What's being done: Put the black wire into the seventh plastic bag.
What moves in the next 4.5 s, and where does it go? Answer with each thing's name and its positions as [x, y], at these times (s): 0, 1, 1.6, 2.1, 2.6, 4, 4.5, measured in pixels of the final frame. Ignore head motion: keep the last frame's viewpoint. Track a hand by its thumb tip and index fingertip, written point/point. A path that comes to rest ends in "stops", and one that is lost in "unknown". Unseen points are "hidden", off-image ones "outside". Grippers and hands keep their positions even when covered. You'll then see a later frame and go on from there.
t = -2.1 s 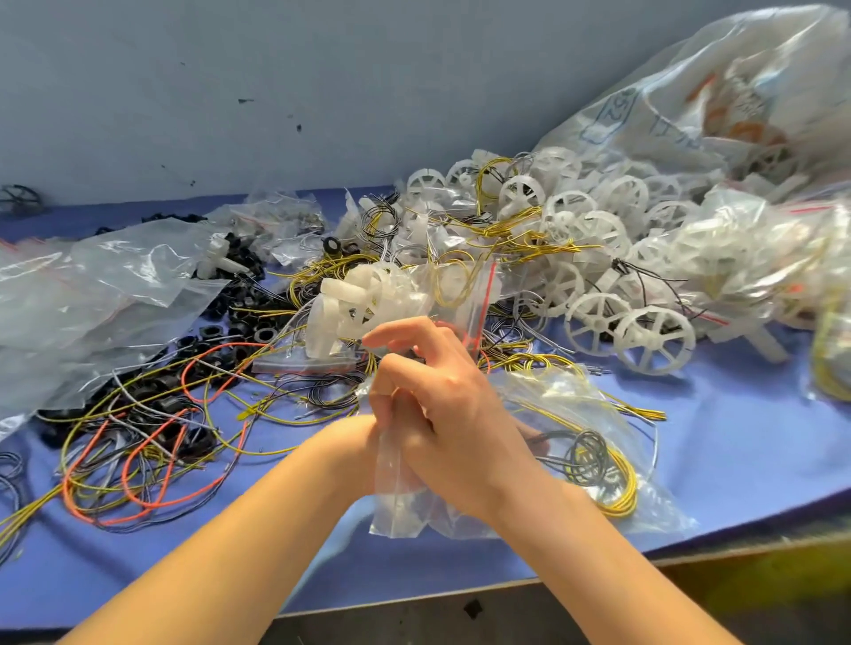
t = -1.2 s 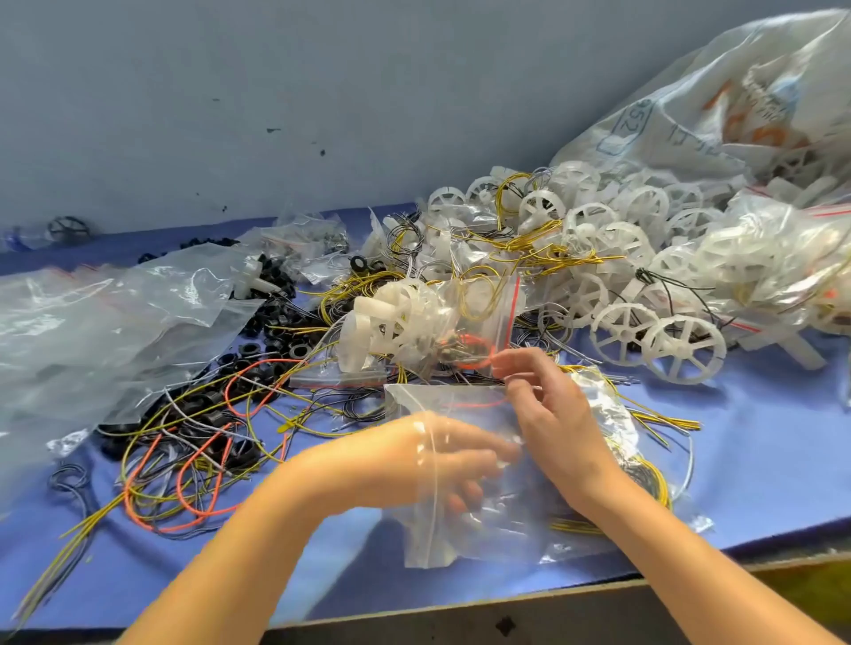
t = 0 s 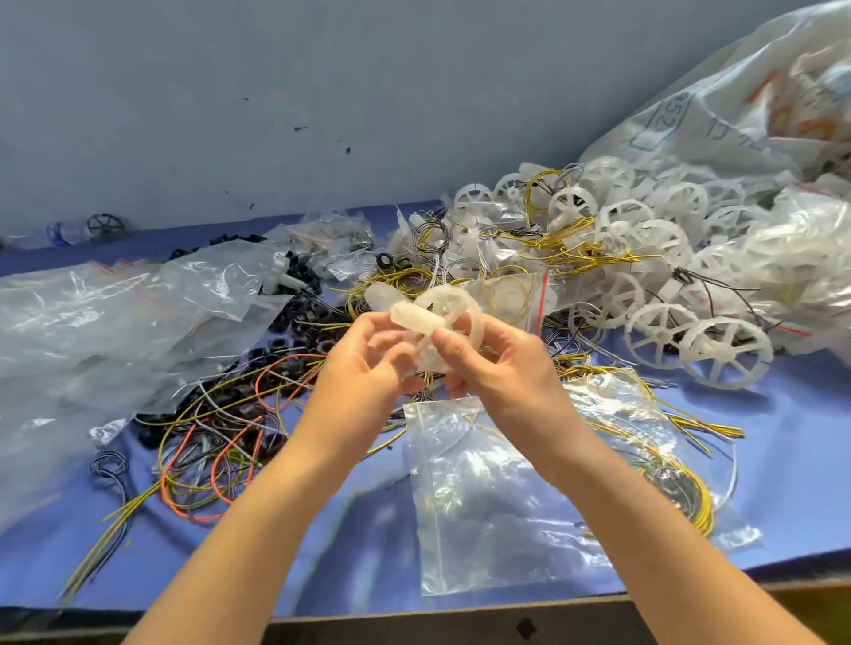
large clear zip bag: [545, 485] [581, 476] [606, 465] [524, 460] [533, 460] [558, 458] [562, 461]
white plastic wheel: [441, 327] [403, 446] [391, 429] [381, 414] [424, 419] [603, 433] [603, 433]
left hand: [413, 345]/[417, 318] [381, 415]/[377, 448] [455, 401]/[452, 442] [340, 390]/[348, 422] [382, 394]/[396, 409] [408, 372]/[423, 383] [357, 348]/[346, 357]
right hand: [437, 334]/[431, 340] [473, 407]/[451, 415] [473, 397]/[446, 407] [510, 383]/[484, 383] [479, 379]/[452, 379] [467, 389]/[428, 373] [453, 427]/[388, 421]

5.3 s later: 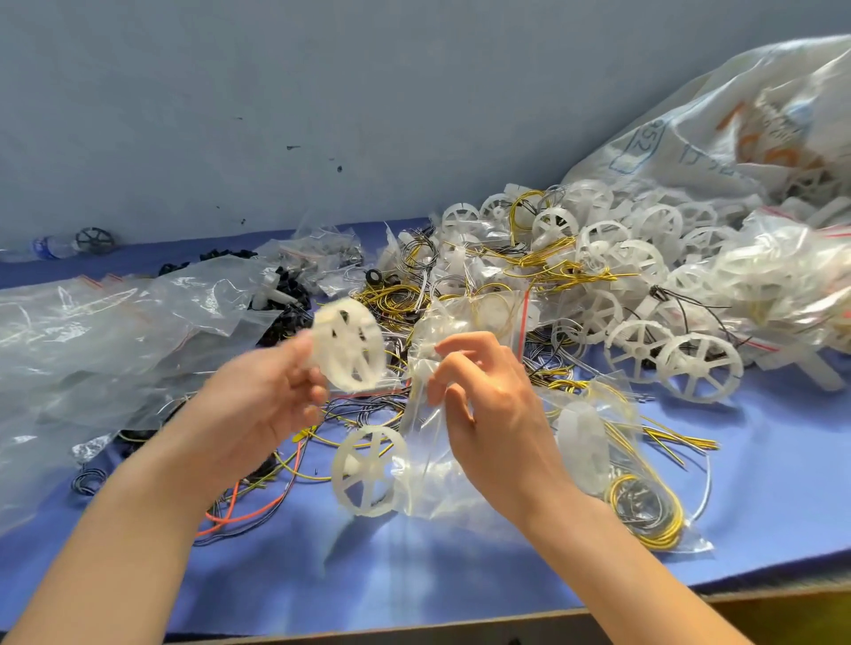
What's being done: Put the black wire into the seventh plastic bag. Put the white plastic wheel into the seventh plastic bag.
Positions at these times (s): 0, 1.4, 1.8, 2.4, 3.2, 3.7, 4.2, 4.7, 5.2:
large clear zip bag: [545, 472] [561, 461] [563, 461] [534, 471] [546, 452] [570, 461] [585, 465] stops
white plastic wheel: [348, 346] hidden hidden [506, 439] hidden hidden hidden [551, 434] hidden
left hand: [312, 334]/[336, 352] [438, 432]/[450, 440] [430, 425]/[443, 400] [499, 422]/[493, 411] [504, 438]/[486, 427] [396, 358]/[371, 391] [421, 390]/[403, 406] [427, 420]/[427, 421] [396, 430]/[400, 435]
right hand: [458, 391]/[436, 395] [432, 394]/[408, 403] [432, 401]/[410, 408] [521, 426]/[507, 377] [546, 426]/[511, 385] [483, 451]/[447, 387] [502, 450]/[467, 409] [599, 388]/[561, 337] [503, 469]/[421, 419]

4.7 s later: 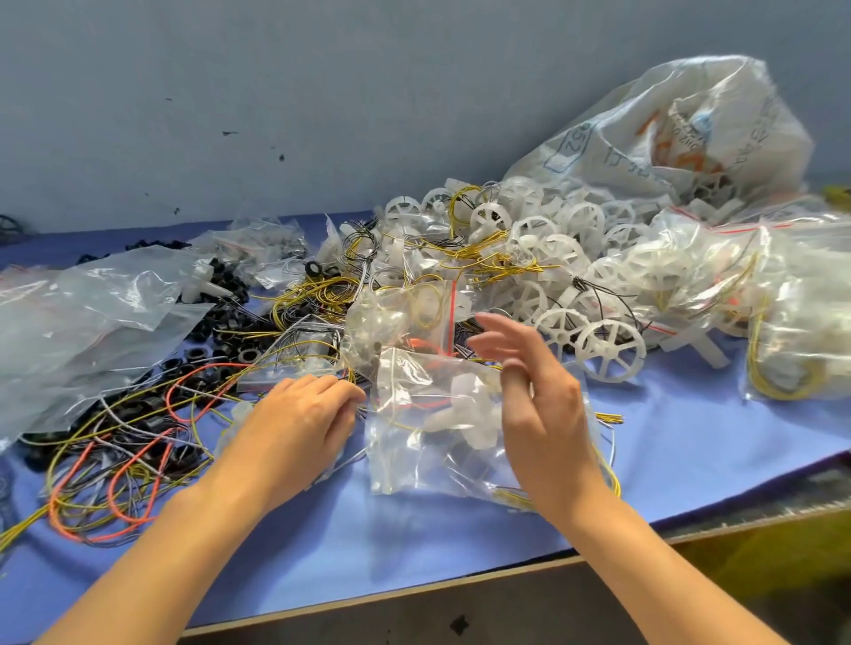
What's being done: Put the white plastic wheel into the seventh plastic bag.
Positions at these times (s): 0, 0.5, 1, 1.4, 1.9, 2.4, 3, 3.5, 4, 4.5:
large clear zip bag: [472, 432] [472, 432] [483, 437] [484, 434] [488, 433] [493, 433] [496, 438] [504, 436] [506, 434] [464, 438]
small flat clear pouch: [293, 359] [293, 359] [293, 359] [272, 352] [276, 347] [264, 352] [250, 357] stops
left hand: [355, 407]/[358, 409] [325, 418]/[332, 424] [302, 397]/[315, 386] [301, 377]/[319, 355] [307, 365]/[317, 333] [278, 346]/[281, 357] [314, 350]/[306, 336] [388, 412]/[397, 404] [434, 398]/[403, 435] [370, 364]/[409, 403]
right hand: [509, 368]/[474, 321] [425, 449]/[347, 405] [439, 434]/[418, 435] [461, 425]/[442, 434] [466, 423]/[449, 430] [439, 437]/[416, 445] [430, 430]/[407, 432] [423, 397]/[403, 373] [412, 405]/[392, 380] [467, 351]/[429, 298]

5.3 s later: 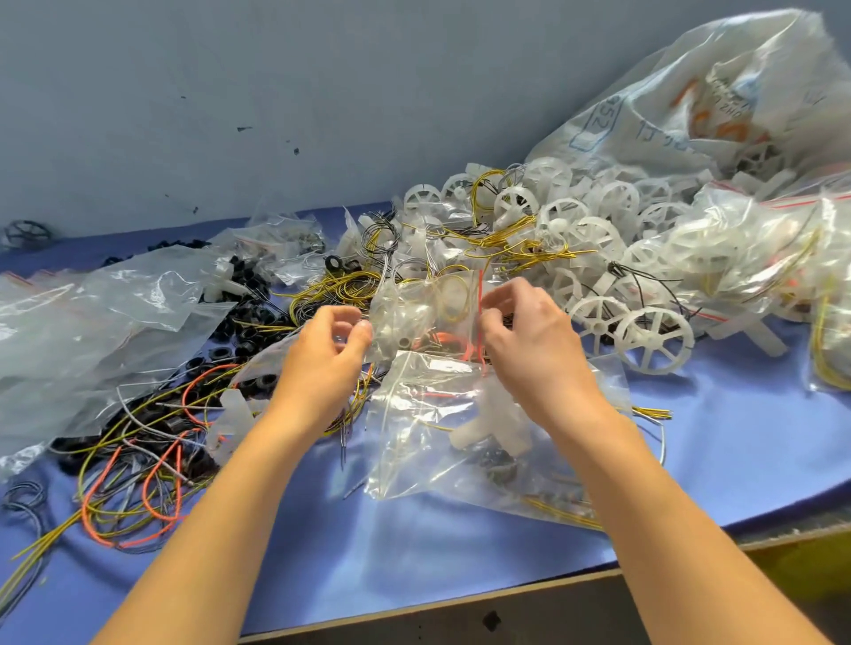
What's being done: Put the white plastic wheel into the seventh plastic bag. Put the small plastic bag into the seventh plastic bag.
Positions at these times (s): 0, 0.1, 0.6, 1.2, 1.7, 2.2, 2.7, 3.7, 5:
small red-striped zip bag of parts: [425, 315] [429, 315] [401, 302] [350, 282] [342, 228] [392, 213] [366, 221] [348, 218] [392, 228]
left hand: [368, 319]/[364, 312] [389, 320]/[364, 301] [346, 317]/[363, 325] [345, 258]/[360, 269] [358, 267]/[373, 273] [381, 278]/[397, 242] [410, 284]/[440, 285] [399, 293]/[420, 288] [422, 288]/[439, 281]
right hand: [491, 303]/[485, 300] [481, 304]/[502, 296] [468, 279]/[465, 293] [358, 202]/[353, 196] [387, 194]/[372, 214] [430, 185]/[415, 214] [410, 188]/[430, 217] [406, 273]/[406, 274] [431, 290]/[429, 275]

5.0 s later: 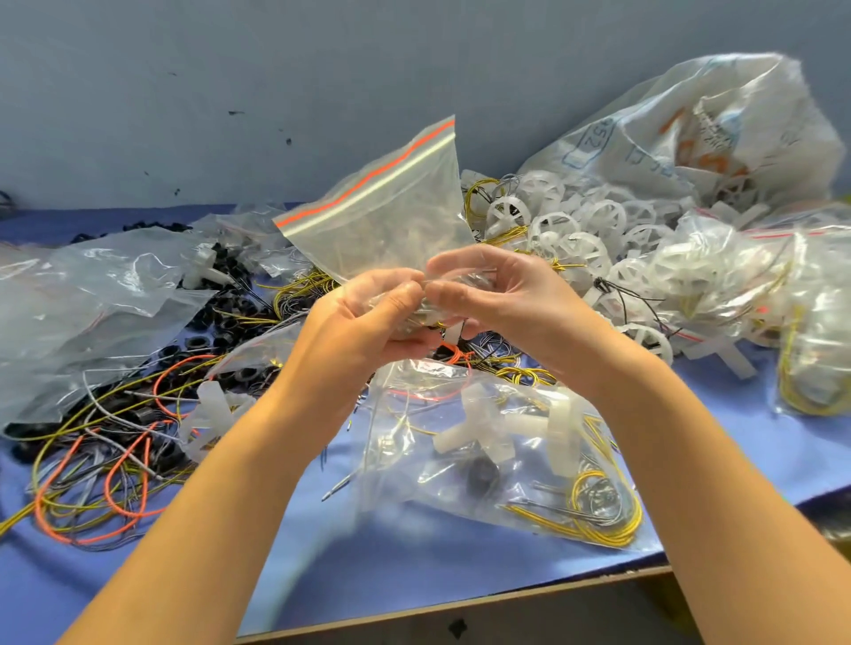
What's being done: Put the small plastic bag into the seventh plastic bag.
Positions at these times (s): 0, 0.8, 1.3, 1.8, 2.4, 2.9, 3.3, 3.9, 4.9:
large clear zip bag: [503, 455] [503, 455] [503, 455] [503, 455] [503, 455] [503, 455] [503, 455] [503, 455] [473, 456]
small red-striped zip bag of parts: [392, 226] [390, 229] [396, 234] [402, 250] [409, 267] [414, 281] [409, 269] [416, 285] [322, 384]
left hand: [418, 290]/[436, 284] [430, 289]/[428, 268] [422, 280]/[431, 274] [405, 274]/[410, 272] [421, 278]/[423, 272] [410, 286]/[434, 273] [437, 302]/[439, 260] [438, 320]/[455, 281] [326, 384]/[330, 380]
right hand: [427, 292]/[426, 277] [437, 286]/[435, 262] [447, 286]/[438, 272] [441, 284]/[436, 271] [439, 300]/[431, 256] [425, 315]/[432, 242] [438, 295]/[430, 268] [444, 313]/[429, 286] [415, 379]/[385, 390]

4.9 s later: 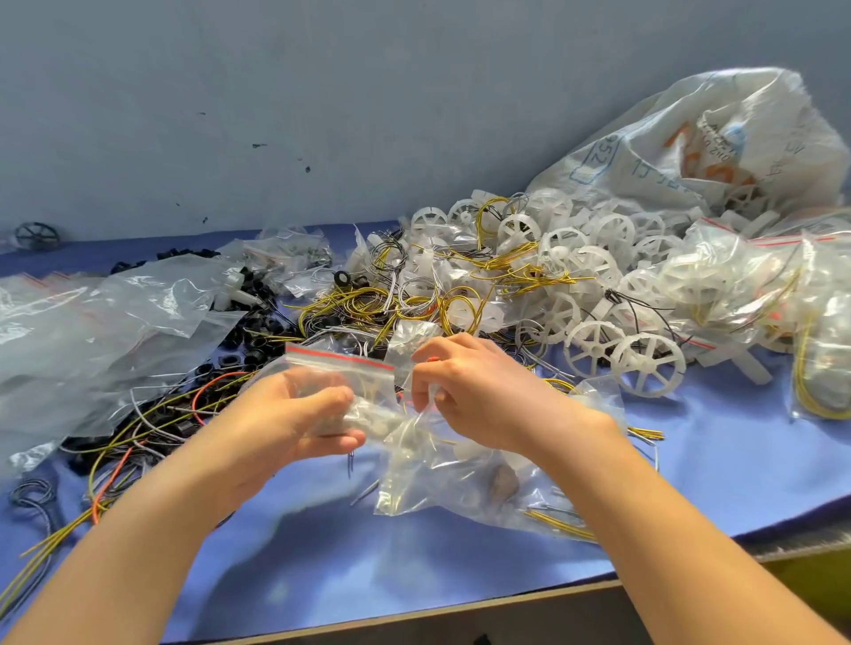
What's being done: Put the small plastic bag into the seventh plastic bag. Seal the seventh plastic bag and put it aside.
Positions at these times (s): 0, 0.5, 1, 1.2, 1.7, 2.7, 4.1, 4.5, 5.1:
large clear zip bag: [492, 465] [489, 448] [498, 462] [491, 470] [498, 308] [502, 326] [490, 337] [541, 339] [535, 352]
small red-striped zip bag of parts: [348, 396] [447, 434] [482, 462] [504, 341] stops
left hand: [353, 396]/[355, 392] [435, 439]/[444, 435] [456, 473]/[475, 435] [397, 455]/[416, 458] [389, 311]/[386, 328] [484, 237]/[475, 195] [462, 252]/[444, 295] [396, 238]/[405, 262] [447, 265]/[470, 262]
right hand: [435, 390]/[406, 401] [430, 364]/[414, 375] [415, 377]/[407, 361] [393, 396]/[422, 411] [521, 199]/[504, 210] [523, 216]/[511, 230] [533, 205]/[528, 215] [629, 201]/[643, 190] [612, 201]/[625, 187]

